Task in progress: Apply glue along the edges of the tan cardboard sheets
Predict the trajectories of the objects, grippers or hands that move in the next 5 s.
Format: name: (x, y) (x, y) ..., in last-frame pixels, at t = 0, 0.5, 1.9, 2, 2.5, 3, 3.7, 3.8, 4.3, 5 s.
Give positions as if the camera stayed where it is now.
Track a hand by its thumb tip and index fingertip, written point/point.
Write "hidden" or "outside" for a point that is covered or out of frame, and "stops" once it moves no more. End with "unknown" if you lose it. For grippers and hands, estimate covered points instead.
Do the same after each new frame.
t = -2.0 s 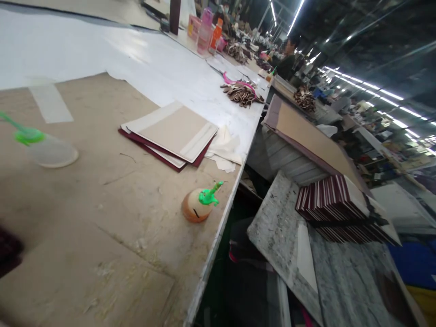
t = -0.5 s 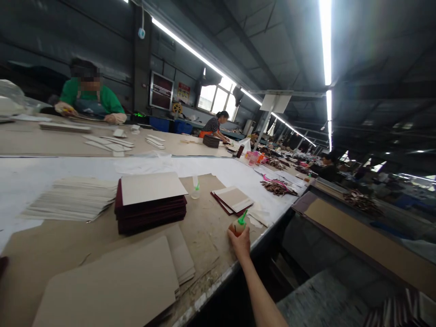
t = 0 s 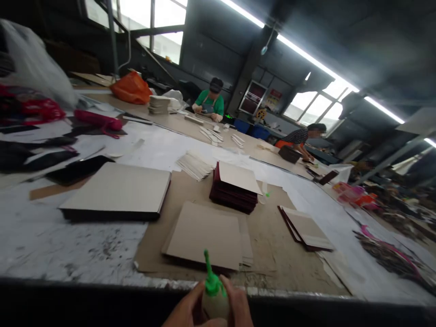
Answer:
amber glue bottle with green nozzle: (272, 270) (241, 277) (230, 234) (231, 233) (232, 231) (233, 229) (234, 238) (235, 242) (236, 264) (234, 231)

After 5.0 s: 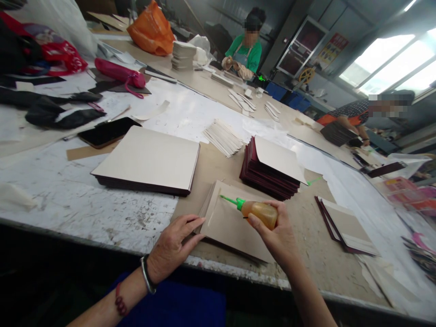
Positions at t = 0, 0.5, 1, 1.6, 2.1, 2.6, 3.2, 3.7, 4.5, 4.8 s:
amber glue bottle with green nozzle: (258, 213) (257, 220) (255, 254) (284, 271) (283, 272) (324, 300) (327, 262) (318, 240) (338, 280) (324, 254)
left hand: (199, 234)/(204, 220) (199, 233)/(204, 220) (200, 235)/(204, 222) (201, 236)/(205, 223) (202, 237)/(206, 223) (203, 240)/(206, 224) (205, 242)/(209, 225) (204, 239)/(209, 224) (202, 239)/(202, 222) (206, 230)/(198, 227)
right hand: (251, 215)/(264, 205) (250, 222)/(261, 212) (249, 258)/(259, 241) (278, 272)/(287, 258) (276, 274)/(285, 259) (317, 299)/(326, 288) (321, 262)/(331, 257) (312, 240)/(322, 234) (332, 281)/(339, 268) (319, 255)/(328, 246)

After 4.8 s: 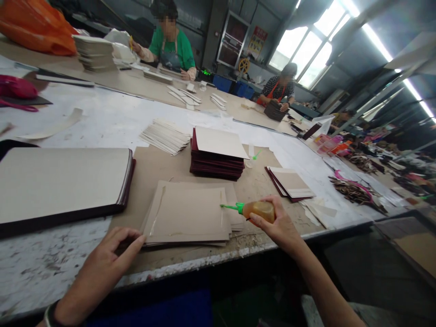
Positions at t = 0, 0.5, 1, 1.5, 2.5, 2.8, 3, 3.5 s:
amber glue bottle with green nozzle: (258, 212) (266, 238) (249, 259) (213, 265) (253, 250) (219, 227) (192, 215) (187, 246)
tan cardboard sheet: (189, 214) (185, 215) (183, 220) (186, 219) (181, 228) (177, 229) (178, 231) (181, 225)
left hand: (143, 238)/(138, 238) (140, 239)/(134, 250) (142, 253)/(138, 255) (146, 258)/(143, 263) (138, 267)/(135, 264) (132, 265)/(132, 269) (133, 264)/(133, 269) (130, 268)/(133, 272)
right hand: (252, 214)/(261, 204) (261, 242)/(268, 229) (241, 260)/(252, 247) (208, 270)/(220, 251) (247, 250)/(261, 240) (213, 229)/(226, 217) (186, 219)/(199, 205) (183, 253)/(192, 232)

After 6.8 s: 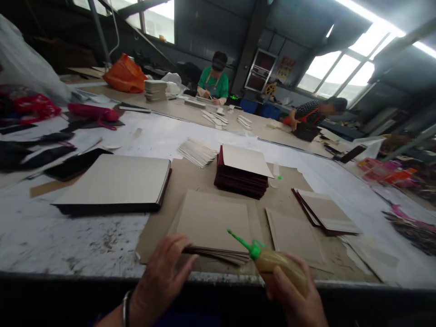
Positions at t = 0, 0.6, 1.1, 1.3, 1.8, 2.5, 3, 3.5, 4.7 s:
amber glue bottle with green nozzle: (279, 270) (217, 199) (217, 203) (217, 210) (215, 230) (231, 246) (264, 260) (294, 273) (283, 232)
left hand: (195, 258)/(197, 247) (170, 241)/(178, 233) (168, 240)/(175, 232) (168, 240)/(175, 232) (169, 242)/(174, 235) (169, 243)/(175, 238) (172, 245)/(177, 238) (175, 248)/(178, 239) (175, 249)/(179, 239)
right hand: (264, 255)/(274, 246) (212, 201)/(223, 194) (210, 204)/(223, 198) (210, 212)/(222, 204) (208, 231)/(221, 222) (223, 248)/(235, 236) (256, 262)/(267, 250) (286, 271)/(295, 262) (277, 234)/(286, 225)

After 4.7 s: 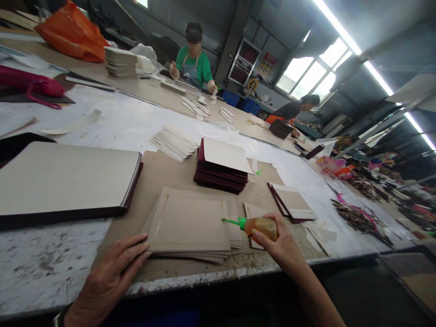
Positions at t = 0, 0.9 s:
right hand: (255, 230)/(263, 221) (250, 223)/(259, 214)

